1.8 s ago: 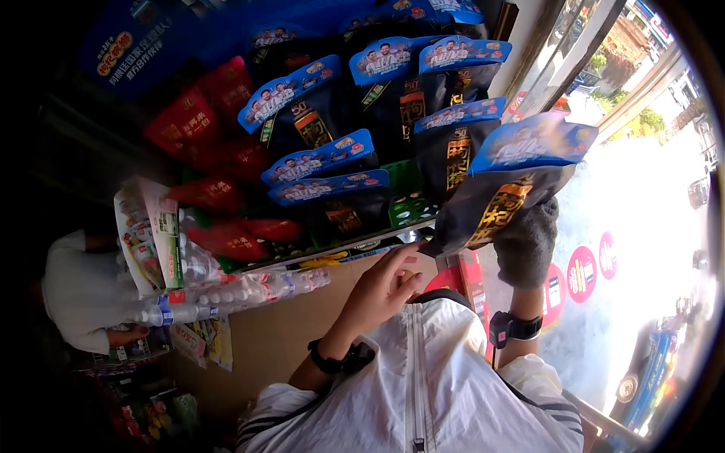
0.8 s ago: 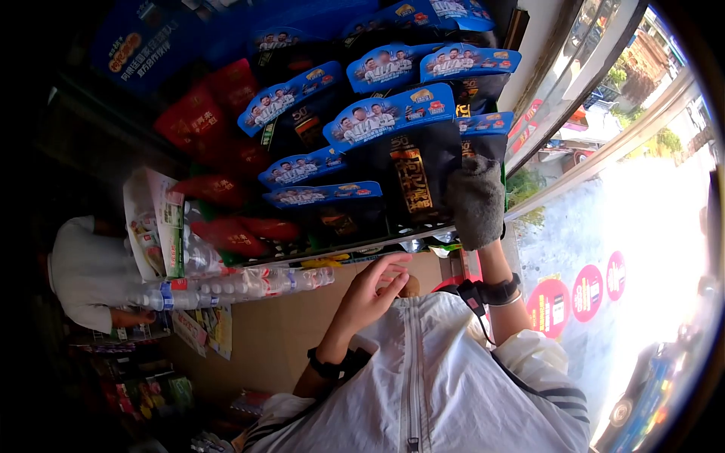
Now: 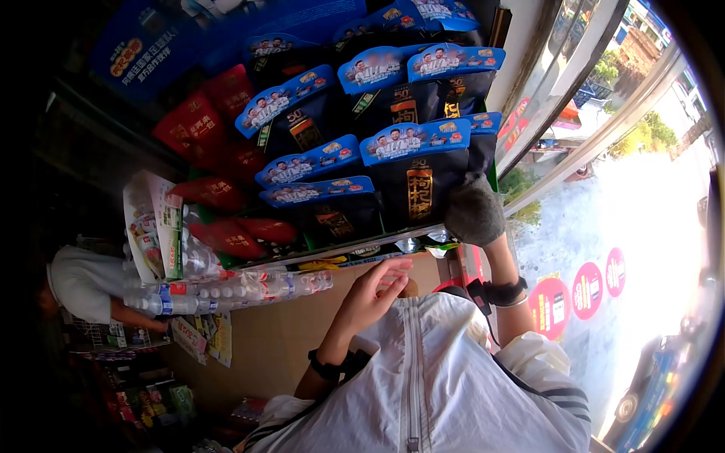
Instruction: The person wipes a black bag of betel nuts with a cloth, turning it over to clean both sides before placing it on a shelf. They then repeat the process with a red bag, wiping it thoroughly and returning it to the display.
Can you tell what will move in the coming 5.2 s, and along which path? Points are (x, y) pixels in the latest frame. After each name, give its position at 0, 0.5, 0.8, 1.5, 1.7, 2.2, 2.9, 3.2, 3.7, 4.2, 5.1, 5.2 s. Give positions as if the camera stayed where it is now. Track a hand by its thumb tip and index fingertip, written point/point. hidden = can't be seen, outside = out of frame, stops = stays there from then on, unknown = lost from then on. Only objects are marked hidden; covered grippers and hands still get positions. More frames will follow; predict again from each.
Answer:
gray cleaning cloth: (475, 211) (542, 220) (535, 226) (468, 240) (450, 260) (446, 257) (325, 227) (294, 241) (267, 264) (158, 296) (151, 289) (246, 251)
black betel nut bag with blue header: (417, 176) (372, 167) stops
black betel nut bag with blue header: (326, 212) (326, 212) (336, 222) (294, 215) (339, 238) (361, 226) (253, 240) (220, 255) (213, 261) (185, 273) (234, 279) (191, 283)
left hand: (407, 277)/(409, 261) (302, 227)/(270, 210) (296, 224)/(292, 217) (234, 230)/(233, 203) (264, 241)/(261, 204) (294, 238)/(321, 208) (206, 263)/(229, 234) (164, 267)/(194, 244) (165, 274)/(191, 260) (146, 301)/(153, 264) (180, 293)/(209, 274) (146, 311)/(150, 272)
right hand: (458, 211)/(456, 196) (518, 224)/(523, 209) (512, 236)/(511, 222) (450, 263)/(444, 241) (423, 265)/(412, 230) (418, 266)/(412, 222) (308, 212)/(303, 184) (278, 219)/(278, 194) (255, 243)/(265, 218) (157, 288)/(160, 262) (147, 265)/(142, 247) (229, 256)/(245, 242)

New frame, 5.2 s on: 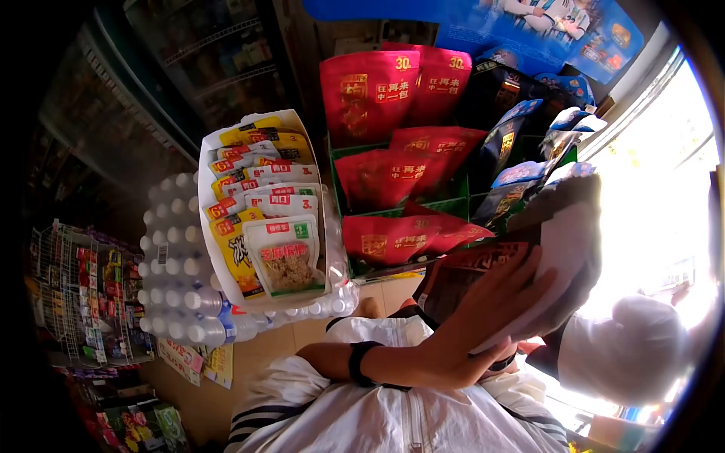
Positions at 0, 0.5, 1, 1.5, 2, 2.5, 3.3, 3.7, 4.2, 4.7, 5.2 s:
gray cleaning cloth: (578, 232) (550, 252) (528, 266) (510, 276) (529, 227) (496, 271) (595, 239) (625, 244) (672, 301) (674, 296) (676, 295)
black betel nut bag with blue header: (510, 277) (494, 287) (516, 291) (510, 240) (478, 255) (506, 245) (526, 289) (520, 281) (524, 278) (531, 279) (533, 280)
left hand: (519, 328)/(540, 260) (480, 288)/(491, 293) (504, 360)/(522, 257) (472, 306)/(476, 261) (459, 318)/(467, 274) (452, 323)/(461, 295) (487, 321)/(507, 286) (490, 331)/(492, 296) (502, 325)/(498, 295) (510, 323)/(505, 295) (512, 322)/(508, 293)

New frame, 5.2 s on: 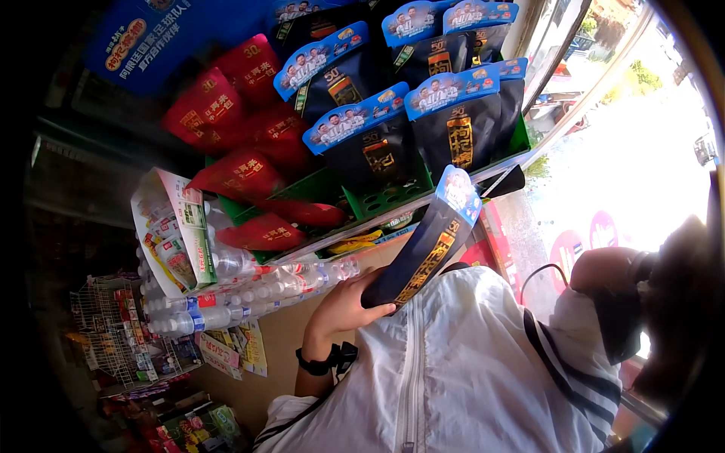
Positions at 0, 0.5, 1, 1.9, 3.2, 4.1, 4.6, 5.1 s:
gray cleaning cloth: (680, 294) (622, 194) (476, 229) (466, 191) (507, 227) (394, 244) (420, 210) (429, 232)
black betel nut bag with blue header: (428, 247) (415, 222) (407, 163) (331, 124) (383, 158) (357, 191) (365, 205) (320, 208)
left hand: (392, 303)/(390, 267) (391, 301)/(390, 266) (405, 258)/(401, 226) (324, 209)/(349, 164) (430, 262)/(359, 183) (331, 244)/(367, 188) (324, 248)/(364, 193) (248, 256)/(282, 199)
right hand: (658, 179)/(696, 156) (619, 148)/(658, 99) (438, 250)/(457, 180) (430, 178)/(452, 131) (484, 213)/(498, 190) (384, 273)/(373, 213) (402, 218)/(394, 160) (414, 224)/(411, 192)

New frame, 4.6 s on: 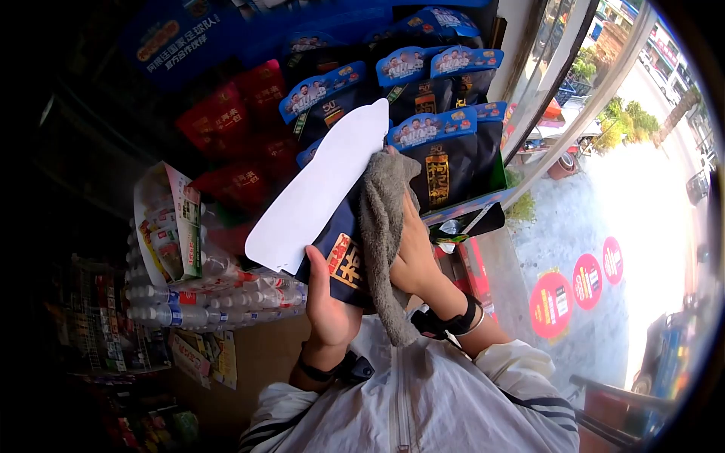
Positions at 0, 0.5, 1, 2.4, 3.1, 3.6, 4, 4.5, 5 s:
gray cleaning cloth: (385, 226) (397, 252) (415, 258) (385, 260) (441, 249) (454, 262) (436, 263) (446, 267) (447, 269)
black betel nut bag with blue header: (338, 215) (302, 214) (308, 220) (267, 261) (349, 301) (389, 303) (383, 290) (355, 209) (362, 192)
left hand: (300, 245)/(339, 207) (238, 241)/(273, 202) (242, 219)/(277, 193) (230, 320)/(228, 261) (252, 308)/(211, 287) (331, 306)/(321, 305) (354, 293)/(343, 269) (321, 229)/(314, 221) (343, 212)/(336, 213)
right hand: (369, 232)/(368, 183) (383, 243)/(384, 215) (400, 251)/(399, 221) (383, 240)/(352, 242) (423, 238)/(414, 228) (443, 248)/(436, 242) (430, 253)/(419, 252) (449, 244)/(435, 243) (449, 250)/(435, 250)

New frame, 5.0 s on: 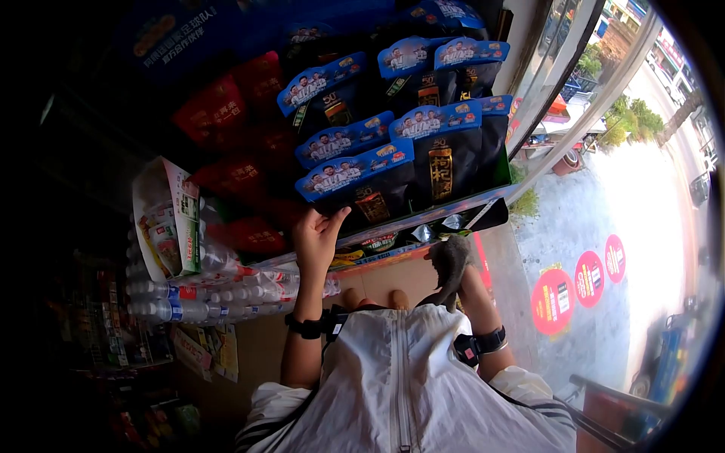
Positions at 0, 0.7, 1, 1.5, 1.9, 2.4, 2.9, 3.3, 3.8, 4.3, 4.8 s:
gray cleaning cloth: (449, 266) (440, 267) (422, 270) (411, 267) (401, 280) (422, 285) (472, 251) (491, 242) (471, 258) (532, 241) (467, 254)
black betel nut bag with blue header: (362, 187) (396, 158) stops
black betel nut bag with blue header: (346, 142) (346, 142) (348, 144) (232, 134) (270, 251) (329, 223) (334, 228) (344, 229) (352, 231) (350, 230) (378, 236)
left hand: (343, 207)/(336, 208) (298, 174)/(287, 158) (317, 151)/(313, 141) (126, 188)/(118, 183) (142, 272)/(130, 246) (270, 254)/(300, 223) (280, 254)/(308, 225) (285, 256)/(307, 232) (294, 252)/(319, 230) (293, 252)/(321, 231) (322, 266)/(356, 242)
right hand: (452, 246)/(438, 246) (445, 246)/(429, 250) (424, 253)/(408, 257) (396, 269)/(390, 258) (384, 284)/(376, 253) (404, 269)/(400, 241) (477, 223)/(474, 212) (507, 240)/(480, 219) (501, 240)/(476, 228) (504, 258)/(538, 213) (441, 271)/(455, 212)

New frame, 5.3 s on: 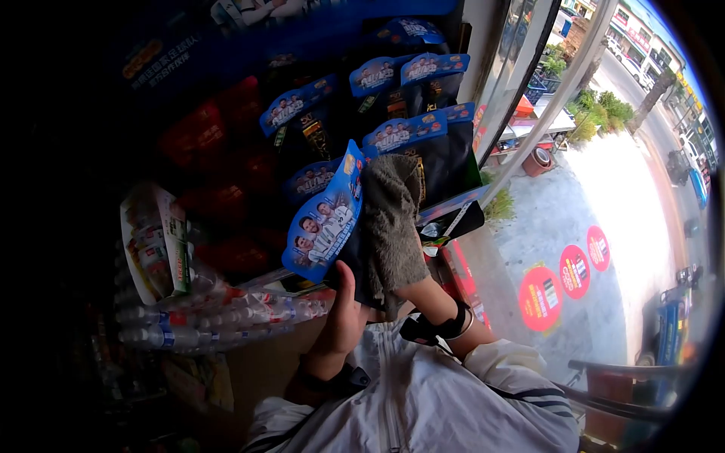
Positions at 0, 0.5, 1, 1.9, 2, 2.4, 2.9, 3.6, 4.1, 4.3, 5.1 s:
gray cleaning cloth: (392, 232) (393, 246) (445, 238) (366, 276) (376, 263) (365, 275) (407, 240) (393, 253) (403, 264) (414, 259) (354, 259)
black betel nut bag with blue header: (340, 232) (346, 242) (388, 250) (321, 238) (331, 239) (327, 230) (354, 244) (309, 223) (306, 220) (315, 222) (303, 218)
left hand: (336, 260)/(369, 239) (334, 282)/(354, 254) (361, 278)/(345, 248) (303, 290)/(305, 252) (334, 316)/(315, 275) (312, 272)/(332, 240) (316, 266)/(342, 235) (287, 256)/(280, 237) (258, 238)/(283, 227) (270, 247)/(306, 230) (293, 249)/(328, 221)
right hand: (362, 245)/(362, 212) (368, 268)/(359, 235) (426, 224)/(438, 200) (336, 298)/(325, 266) (347, 273)/(340, 238) (341, 313)/(336, 264) (380, 234)/(392, 201) (372, 248)/(373, 215) (380, 257)/(376, 233) (390, 246)/(391, 221) (334, 285)/(327, 243)

